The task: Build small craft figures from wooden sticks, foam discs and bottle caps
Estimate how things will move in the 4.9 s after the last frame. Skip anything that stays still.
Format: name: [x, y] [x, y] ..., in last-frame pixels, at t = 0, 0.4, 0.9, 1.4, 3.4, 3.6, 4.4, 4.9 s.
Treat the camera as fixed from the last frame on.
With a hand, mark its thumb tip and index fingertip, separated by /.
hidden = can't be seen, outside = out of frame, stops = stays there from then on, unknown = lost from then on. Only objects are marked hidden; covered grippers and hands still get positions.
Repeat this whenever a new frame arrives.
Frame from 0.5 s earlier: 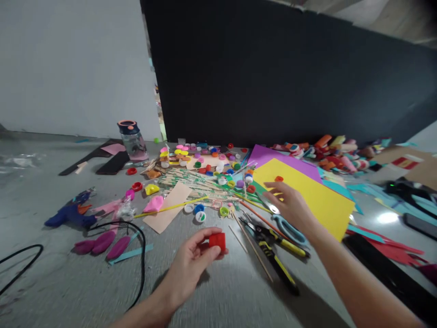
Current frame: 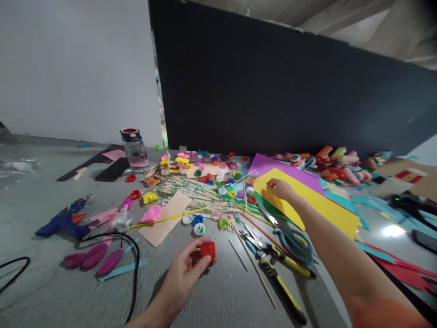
red bottle cap: [204, 251] [206, 253] [200, 248] [204, 252] outside hidden [93, 291] [107, 287]
red bottle cap: [212, 251] [213, 252] [209, 245] [213, 249] outside outside [146, 274] [185, 265]
red bottle cap: [271, 185] [264, 195] [249, 216] [230, 261] stops
red bottle cap: [251, 200] [254, 197] [243, 215] [226, 263] stops
right hand: [265, 190]/[267, 187] [251, 201]/[252, 197] [242, 220]/[239, 215] [243, 268]/[236, 244] outside outside [126, 302]/[123, 291] [172, 267]/[176, 250]

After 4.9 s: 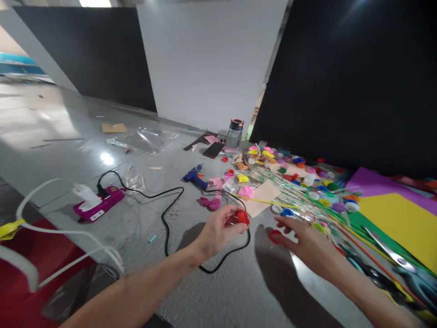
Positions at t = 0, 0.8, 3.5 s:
red bottle cap: [243, 218] [222, 209] [251, 210]
red bottle cap: [276, 236] hidden [295, 238]
blue hot glue gun: [194, 176] [191, 169] [417, 296]
left hand: [250, 227]/[247, 215] [225, 215]/[224, 201] [253, 195]/[257, 199]
right hand: [273, 230]/[272, 220] [190, 167]/[191, 166] outside/[383, 305]

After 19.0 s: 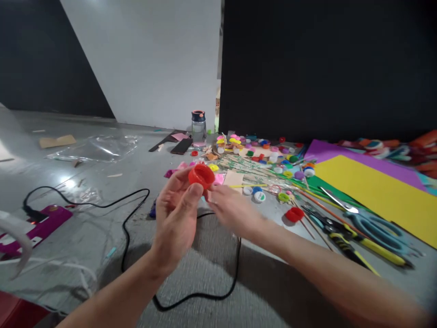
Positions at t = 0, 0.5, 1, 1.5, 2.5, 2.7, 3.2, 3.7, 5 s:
red bottle cap: [201, 177] [252, 208] [256, 215] [263, 220] [263, 223] [263, 223] [262, 223] [262, 223] [256, 219]
red bottle cap: hidden hidden [265, 222] [276, 226] [273, 230] [273, 230] [272, 230] [272, 229] [264, 220]
left hand: [202, 184]/[202, 172] [249, 212]/[251, 202] [255, 225]/[255, 211] [264, 234]/[261, 215] [269, 242]/[264, 220] [267, 241]/[264, 219] [267, 243]/[265, 219] [265, 242]/[263, 220] [257, 228]/[255, 216]
right hand: [210, 203]/[207, 204] [247, 217]/[247, 206] [265, 227]/[260, 218] [277, 234]/[274, 221] [277, 240]/[269, 221] [276, 241]/[269, 224] [276, 240]/[270, 224] [274, 238]/[270, 224] [262, 228]/[262, 226]

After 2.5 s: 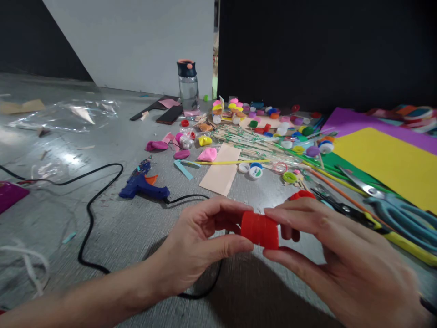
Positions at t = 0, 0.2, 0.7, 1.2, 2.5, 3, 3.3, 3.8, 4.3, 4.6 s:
red bottle cap: [251, 227] [250, 227] [249, 226] [249, 225] [243, 211] [247, 210] [245, 211] [250, 196] [249, 190] [248, 189]
red bottle cap: [269, 232] [268, 232] [267, 232] [266, 231] [257, 212] [261, 212] [259, 214] [261, 196] [259, 191] [257, 191]
left hand: [259, 248]/[256, 213] [258, 246]/[257, 212] [256, 247]/[258, 213] [255, 244]/[255, 214] [246, 221]/[246, 203] [247, 222]/[246, 199] [246, 221]/[246, 202] [238, 204]/[233, 179] [229, 196]/[228, 180] [227, 197]/[229, 185]
right hand: [273, 246]/[263, 216] [272, 247]/[263, 219] [272, 245]/[265, 219] [269, 241]/[265, 219] [254, 221]/[254, 218] [260, 226]/[254, 209] [257, 225]/[251, 212] [261, 204]/[256, 199] [300, 172]/[295, 188] [257, 196]/[250, 182]

